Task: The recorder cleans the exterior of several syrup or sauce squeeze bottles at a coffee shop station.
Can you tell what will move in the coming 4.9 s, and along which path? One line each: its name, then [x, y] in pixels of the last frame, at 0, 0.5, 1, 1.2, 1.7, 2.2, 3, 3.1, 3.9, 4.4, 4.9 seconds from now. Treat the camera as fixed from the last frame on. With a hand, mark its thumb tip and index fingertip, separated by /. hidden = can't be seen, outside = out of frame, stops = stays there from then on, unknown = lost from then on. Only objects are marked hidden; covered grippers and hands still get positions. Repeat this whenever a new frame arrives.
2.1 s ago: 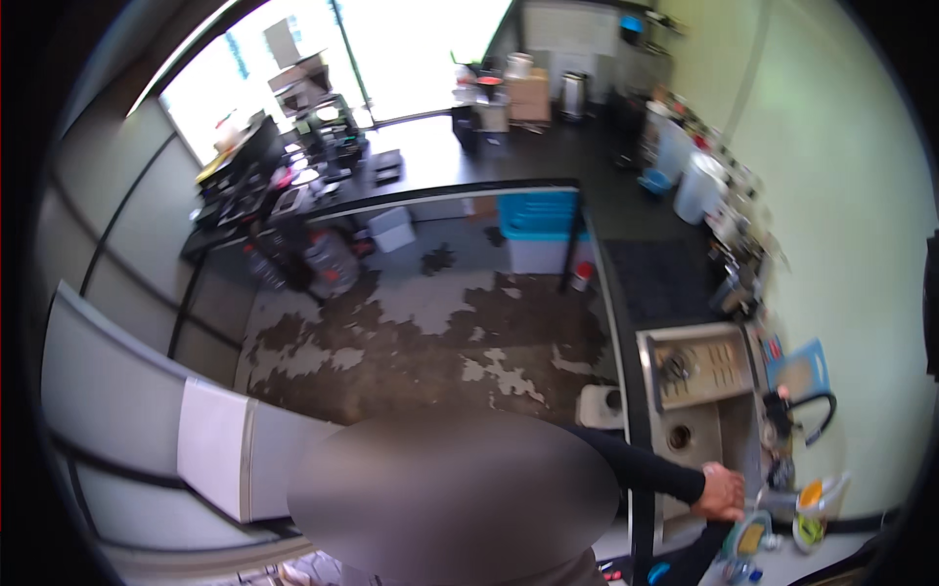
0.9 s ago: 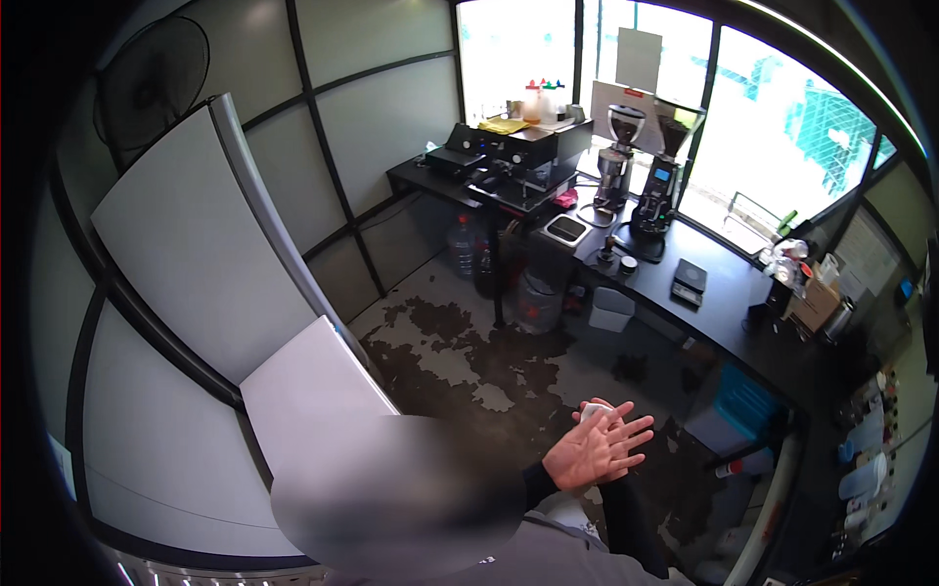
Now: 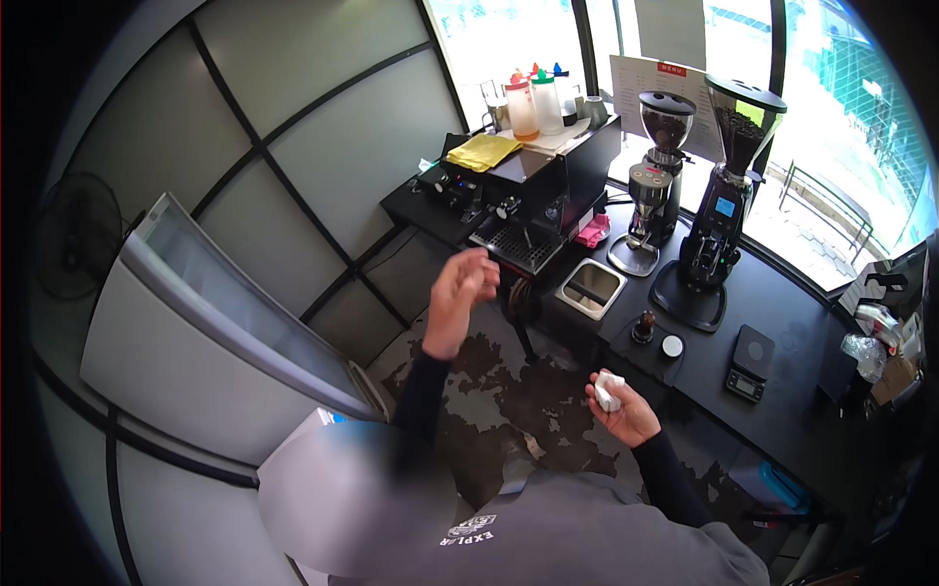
white paper tissue: [607, 390] [643, 355] [625, 297] [634, 313] [639, 575] outside outside outside outside outside hidden
pink-capped squeeze bottle: [521, 110] [525, 113] [533, 116] [585, 240] [648, 538] outside outside outside outside outside outside
left hand: [477, 271]/[483, 254] [534, 106]/[505, 94] [543, 137]/[525, 96] [589, 268]/[599, 210] [628, 551]/[683, 522] outside outside outside outside outside outside
right hand: [613, 382]/[603, 374] [648, 350]/[649, 344] [625, 292]/[633, 284] [636, 322]/[638, 299] [626, 582]/[655, 576] outside outside outside outside outside unknown

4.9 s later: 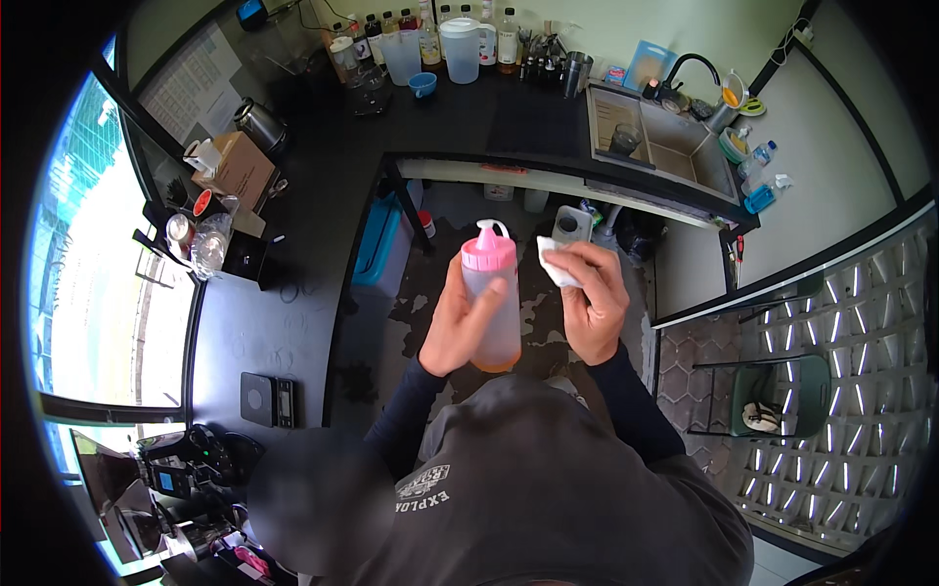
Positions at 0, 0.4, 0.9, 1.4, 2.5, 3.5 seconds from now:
white paper tissue: [556, 262] [515, 317] [536, 274] [519, 224] outside [279, 570]
pink-capped squeeze bottle: [491, 300] [457, 262] [463, 257] [488, 265] outside hidden
left hand: [500, 284]/[489, 246] [422, 239]/[441, 212] [456, 233]/[437, 222] [459, 264]/[429, 225] outside unknown
right hand: [551, 278]/[539, 256] [526, 324]/[508, 310] [537, 296]/[527, 274] [548, 256]/[527, 241] outside [276, 568]/[275, 572]

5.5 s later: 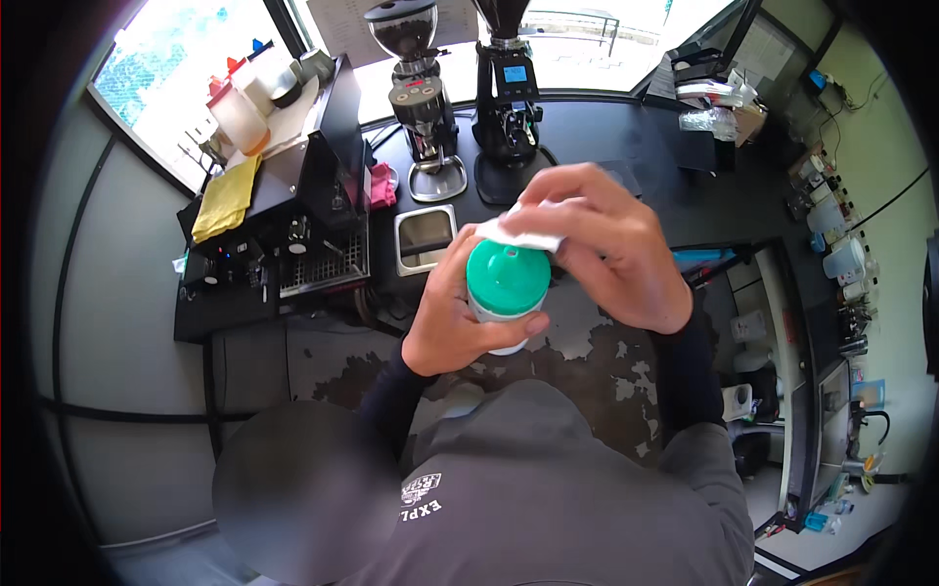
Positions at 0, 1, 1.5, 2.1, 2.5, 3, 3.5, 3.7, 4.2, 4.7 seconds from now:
white paper tissue: [521, 234] [550, 294] [380, 308] [407, 268] [414, 303] [393, 294] [409, 302] [405, 308] [388, 321] [423, 298]
green-capped squeeze bottle: [506, 292] [489, 320] [417, 345] [395, 302] [394, 286] [387, 298] [374, 303] [379, 300] [396, 296] [388, 329]
left hand: [536, 322]/[515, 229] [508, 356]/[506, 277] [411, 389]/[437, 307] [399, 344]/[404, 265] [410, 310]/[385, 240] [401, 323]/[382, 253] [390, 322]/[355, 243] [397, 326]/[371, 248] [410, 323]/[389, 250] [396, 366]/[390, 274]
right hand: [554, 239]/[519, 217] [558, 280]/[575, 251] [400, 330]/[381, 314] [415, 288]/[409, 282] [415, 310]/[413, 303] [401, 327]/[378, 295] [412, 323]/[403, 294] [400, 333]/[391, 304] [393, 338]/[387, 313] [428, 305]/[420, 286]

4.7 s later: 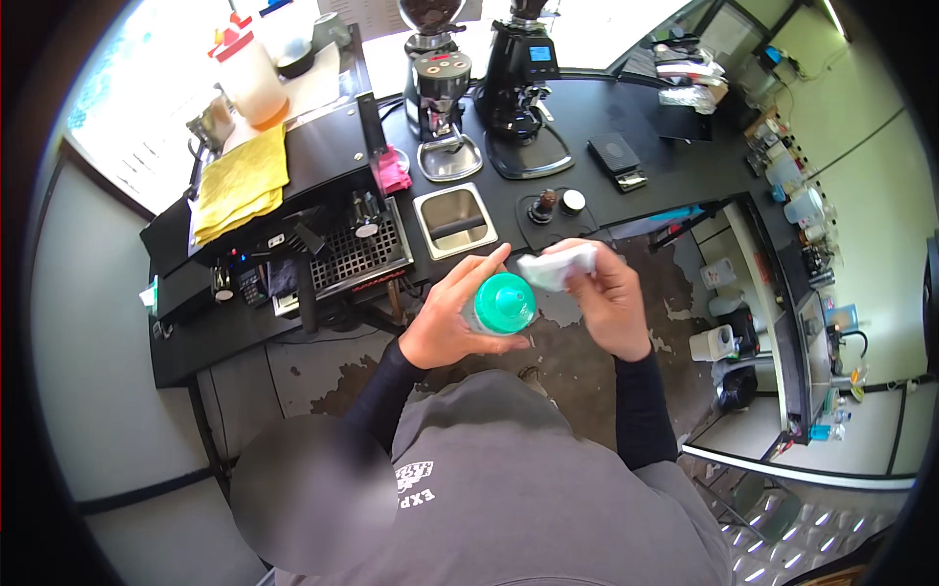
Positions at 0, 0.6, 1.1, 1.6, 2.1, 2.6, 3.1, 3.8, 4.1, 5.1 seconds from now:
white paper tissue: [556, 265] [523, 278] [554, 300] [529, 288] [518, 282] [522, 308] [537, 280] [532, 285] [531, 303] [516, 298]
green-capped squeeze bottle: [499, 308] [508, 306] [494, 286] [504, 303] [502, 305] [492, 304] [493, 295] [506, 295] [505, 308] [496, 303]
left hand: [519, 345]/[509, 246] [529, 341]/[524, 250] [522, 322]/[500, 239] [524, 334]/[517, 252] [522, 335]/[513, 251] [523, 348]/[522, 263] [508, 321]/[503, 245] [517, 317]/[512, 246] [518, 333]/[513, 262] [510, 323]/[506, 254]
right hand: [562, 271]/[551, 254] [548, 282]/[533, 259] [558, 294]/[542, 286] [527, 307]/[519, 287] [527, 296]/[511, 280] [536, 319]/[517, 309] [529, 272]/[523, 274] [536, 293]/[528, 278] [549, 319]/[528, 303] [523, 309]/[517, 287]

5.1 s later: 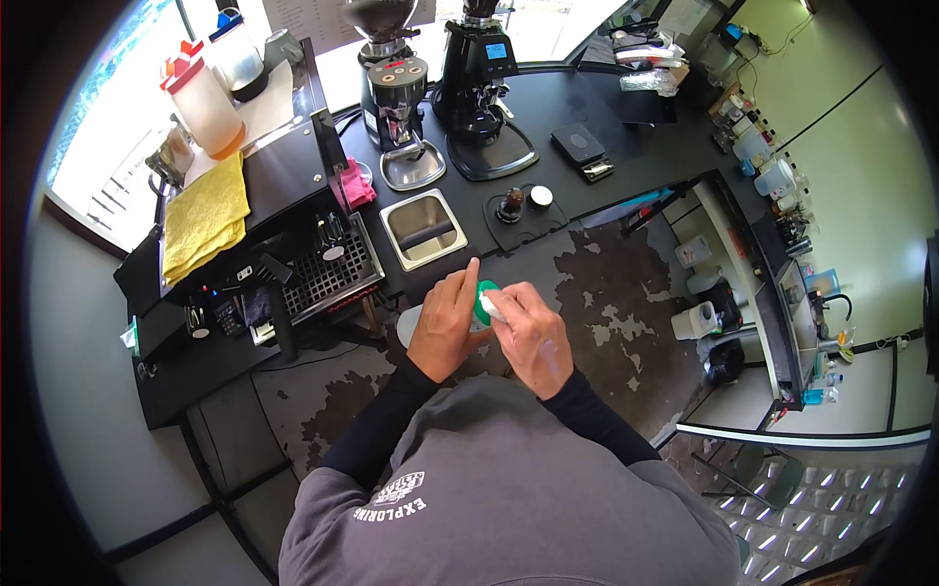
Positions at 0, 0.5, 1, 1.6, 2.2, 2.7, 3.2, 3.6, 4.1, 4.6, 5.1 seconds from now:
white paper tissue: [491, 305] [496, 310] [525, 276] [515, 300] [499, 306] [552, 284] [604, 268] [579, 246] [549, 208] [488, 181] [505, 164]
green-capped squeeze bottle: [472, 311] [498, 333] [483, 309] [487, 303] [475, 303] [500, 285] [546, 258] [533, 285] [452, 194] [247, 31] [234, 74]
left hand: [488, 329]/[477, 260] [509, 357]/[467, 248] [504, 338]/[446, 234] [510, 319]/[441, 240] [504, 318]/[430, 226] [533, 301]/[469, 212] [575, 266]/[528, 188] [572, 288]/[496, 224] [500, 189]/[349, 105] [271, 11]/outside [214, 28]/outside
right hand: [499, 315]/[492, 294] [521, 325]/[499, 317] [530, 288]/[515, 269] [527, 309]/[519, 287] [512, 328]/[487, 312] [559, 300]/[547, 278] [604, 285]/[603, 261] [592, 255]/[588, 238] [550, 207]/[540, 199] [495, 175]/[486, 172] [512, 159]/[504, 158]

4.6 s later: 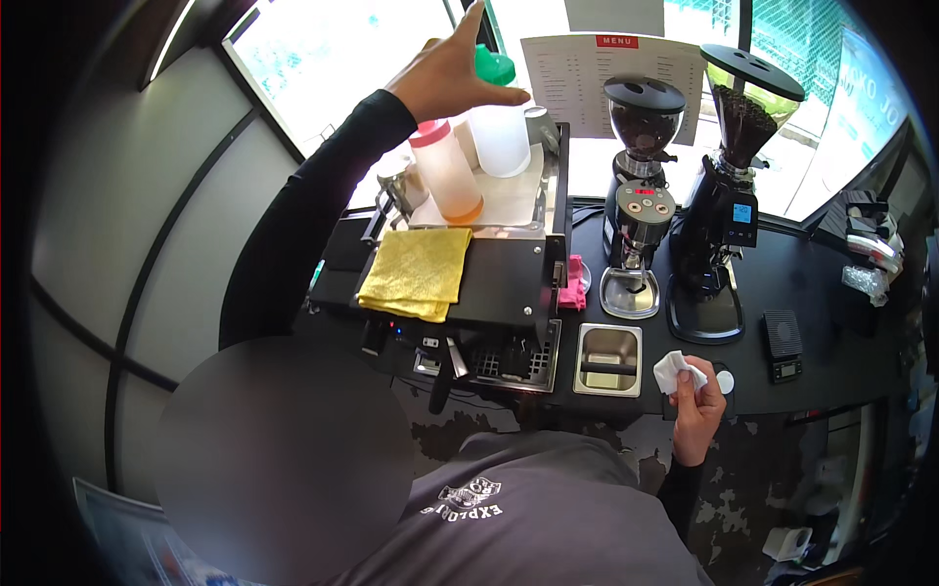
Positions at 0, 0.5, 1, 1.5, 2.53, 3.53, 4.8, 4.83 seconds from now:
white paper tissue: [676, 372] [701, 358] [701, 347] [697, 357] [713, 505] [607, 541] [522, 499] [525, 500]
green-capped squeeze bottle: [497, 120] [484, 144] stops
orange-capped squeeze bottle: [422, 119] [422, 119] [419, 126] [388, 117] [612, 487] [578, 483] [532, 469] [534, 468]
left hand: [526, 105]/[481, 7] [466, 85]/[429, 26] [427, 134]/[419, 97] [401, 128]/[381, 88] [621, 548]/[625, 455] [579, 525]/[579, 459] [526, 508]/[536, 440] [526, 511]/[538, 443]
right hand: [685, 370]/[680, 362] [708, 358]/[703, 351] [715, 346]/[724, 335] [712, 355]/[724, 346] [708, 522]/[717, 489] [604, 547]/[608, 538] [532, 509]/[511, 505] [535, 509]/[513, 506]

